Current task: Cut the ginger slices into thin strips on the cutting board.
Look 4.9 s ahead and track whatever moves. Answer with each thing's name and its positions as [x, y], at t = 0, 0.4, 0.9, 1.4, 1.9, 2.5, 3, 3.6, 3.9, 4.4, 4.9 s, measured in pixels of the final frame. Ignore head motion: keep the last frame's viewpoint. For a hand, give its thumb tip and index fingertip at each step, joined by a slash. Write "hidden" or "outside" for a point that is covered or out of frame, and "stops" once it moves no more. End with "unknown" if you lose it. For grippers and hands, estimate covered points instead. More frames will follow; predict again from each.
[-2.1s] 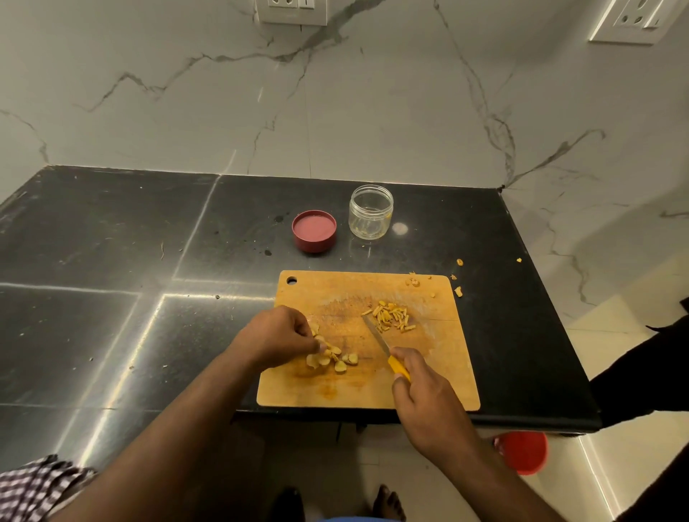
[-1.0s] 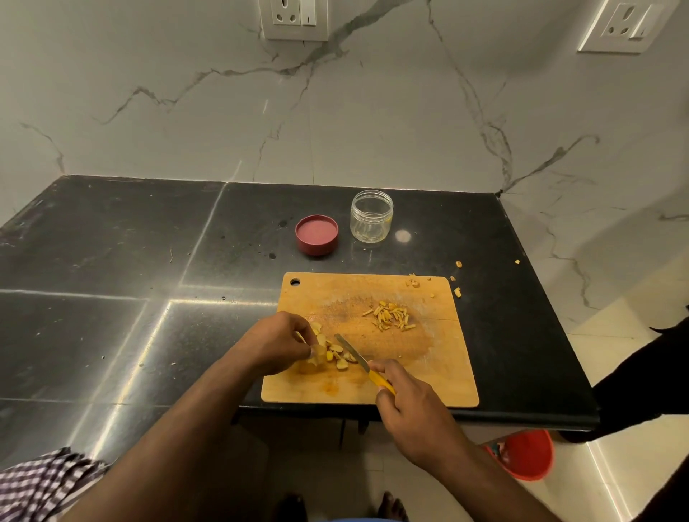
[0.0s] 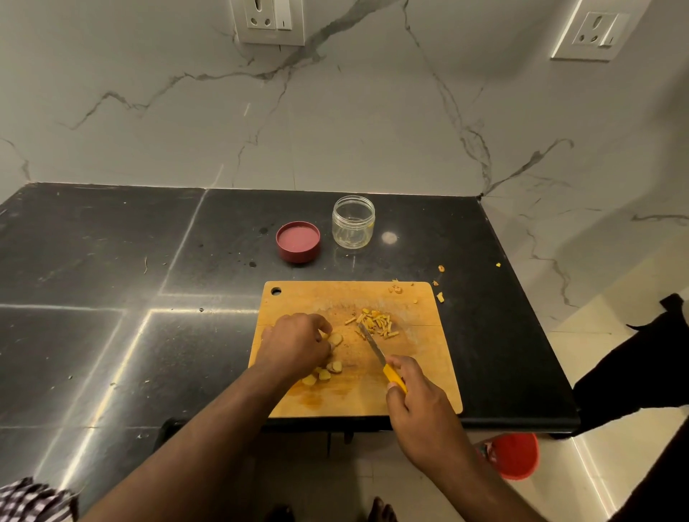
yellow-handled knife: [384, 364] [362, 360] [364, 357] [356, 356] [366, 362] [364, 371] [353, 354] [356, 358] [351, 356] [360, 359] [363, 358]
right hand: [388, 381]/[381, 354] [369, 380]/[360, 347] [371, 375]/[364, 343] [362, 380]/[352, 346] [371, 387]/[365, 349] [366, 396]/[358, 360] [359, 378]/[349, 345] [361, 381]/[353, 346] [359, 382]/[347, 348] [366, 383]/[357, 346] [369, 386]/[360, 349]

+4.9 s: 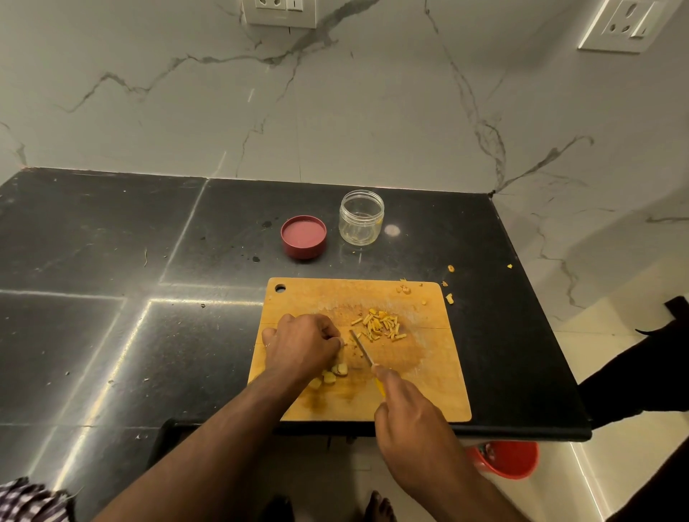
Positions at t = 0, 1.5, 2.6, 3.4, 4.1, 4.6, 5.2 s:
yellow-handled knife: [371, 364] [357, 360] [365, 381] [364, 381] [365, 362] [364, 365] [372, 376]
left hand: [337, 331]/[338, 334] [336, 331]/[339, 335] [331, 333]/[334, 338] [329, 332]/[331, 338] [315, 327]/[345, 322] [335, 330]/[333, 327] [332, 331]/[330, 331]
right hand: [377, 394]/[369, 354] [362, 385]/[353, 350] [370, 409]/[360, 369] [371, 412]/[358, 372] [374, 395]/[362, 353] [373, 389]/[363, 352] [379, 411]/[365, 369]

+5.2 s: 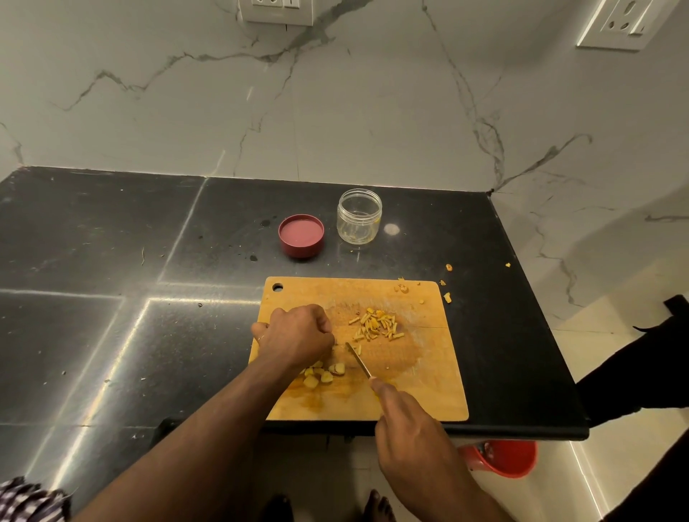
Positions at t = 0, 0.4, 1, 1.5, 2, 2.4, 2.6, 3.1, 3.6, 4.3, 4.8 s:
yellow-handled knife: [369, 376] [371, 365] [381, 362] [372, 357] [392, 380] [386, 378] [377, 381] [365, 382] [361, 378] [384, 366] [374, 363]
ginger slice: hidden hidden hidden hidden hidden [290, 354] [289, 353] [287, 352] [295, 346] [333, 337] [335, 337]
left hand: [329, 330]/[327, 331] [321, 329]/[349, 330] [311, 307]/[320, 304] [310, 312]/[313, 312] [322, 319]/[326, 315] [294, 328]/[297, 322] [290, 350]/[290, 345] [294, 357]/[296, 347] [304, 353]/[304, 343] [331, 331]/[338, 326] [334, 333]/[337, 327]
right hand: [376, 411]/[362, 369] [383, 395]/[367, 356] [390, 391]/[377, 356] [382, 381]/[369, 348] [412, 406]/[392, 375] [401, 401]/[383, 371] [393, 402]/[374, 371] [378, 400]/[361, 370] [375, 395]/[358, 365] [395, 384]/[379, 356] [385, 381]/[371, 347]

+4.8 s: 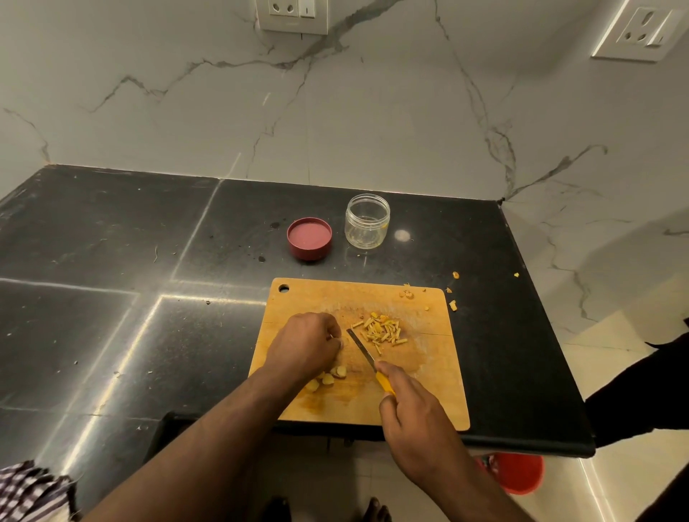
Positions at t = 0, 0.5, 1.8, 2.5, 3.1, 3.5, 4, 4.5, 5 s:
yellow-handled knife: [375, 367] [364, 364] [367, 370] [371, 374] [355, 360] [366, 372] [357, 370] [353, 363] [362, 372]
right hand: [385, 386]/[373, 351] [371, 389]/[363, 349] [371, 402]/[365, 357] [378, 405]/[366, 365] [361, 389]/[354, 347] [371, 404]/[364, 360] [363, 401]/[354, 358] [359, 391]/[353, 350] [368, 404]/[362, 359]

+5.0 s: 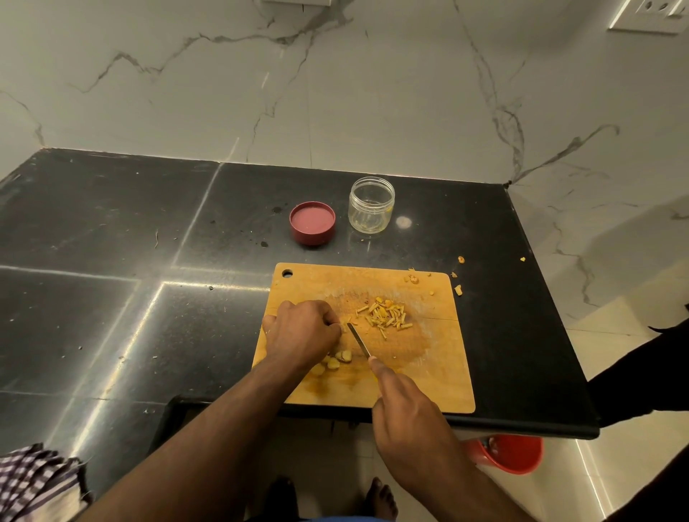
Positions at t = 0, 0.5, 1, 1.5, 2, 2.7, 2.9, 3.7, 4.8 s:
yellow-handled knife: [368, 356] [361, 357] [357, 349] [367, 362] [354, 351] [360, 355] [357, 354] [358, 355] [373, 361]
left hand: [335, 318]/[336, 320] [333, 319]/[335, 323] [330, 318]/[335, 322] [329, 320]/[334, 323] [329, 318]/[331, 326] [327, 319]/[330, 323] [328, 317]/[329, 323] [314, 313]/[323, 313] [298, 344]/[307, 335]
right hand: [375, 387]/[368, 343] [368, 391]/[359, 347] [363, 379]/[355, 336] [373, 392]/[365, 348] [360, 380]/[352, 339] [367, 385]/[359, 343] [366, 387]/[354, 344] [371, 386]/[357, 345] [387, 389]/[372, 352]

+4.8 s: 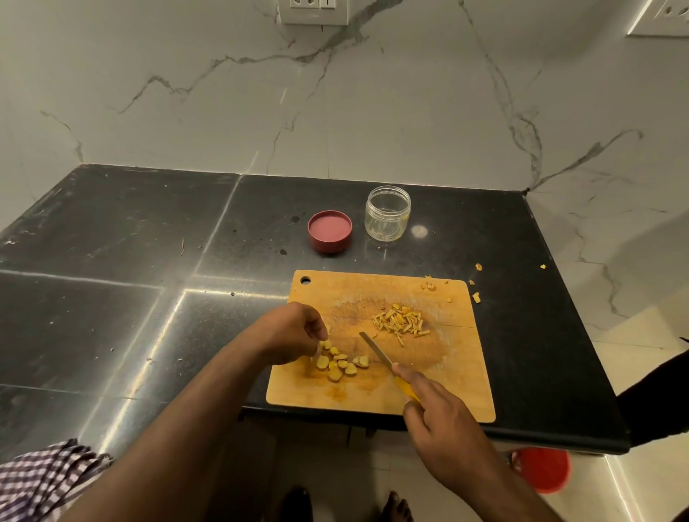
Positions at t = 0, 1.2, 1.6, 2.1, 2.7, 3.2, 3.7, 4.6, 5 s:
yellow-handled knife: [391, 367] [401, 361] [391, 353] [377, 349] [395, 353] [377, 350] [381, 358] [398, 356] [383, 350]
ginger slice: [324, 343] [360, 330] stops
left hand: [316, 349]/[325, 340] [356, 332]/[359, 318] [354, 325]/[356, 319] [354, 326]/[357, 326] [354, 326]/[355, 317] [353, 326]/[357, 324] [357, 327]/[357, 321] [357, 327]/[358, 326] [355, 326]/[358, 319]
right hand: [405, 395]/[390, 357] [411, 383]/[401, 345] [398, 375]/[390, 337] [384, 376]/[375, 336] [401, 379]/[394, 336] [381, 376]/[374, 336] [387, 384]/[379, 343] [402, 386]/[394, 344] [388, 374]/[381, 335]

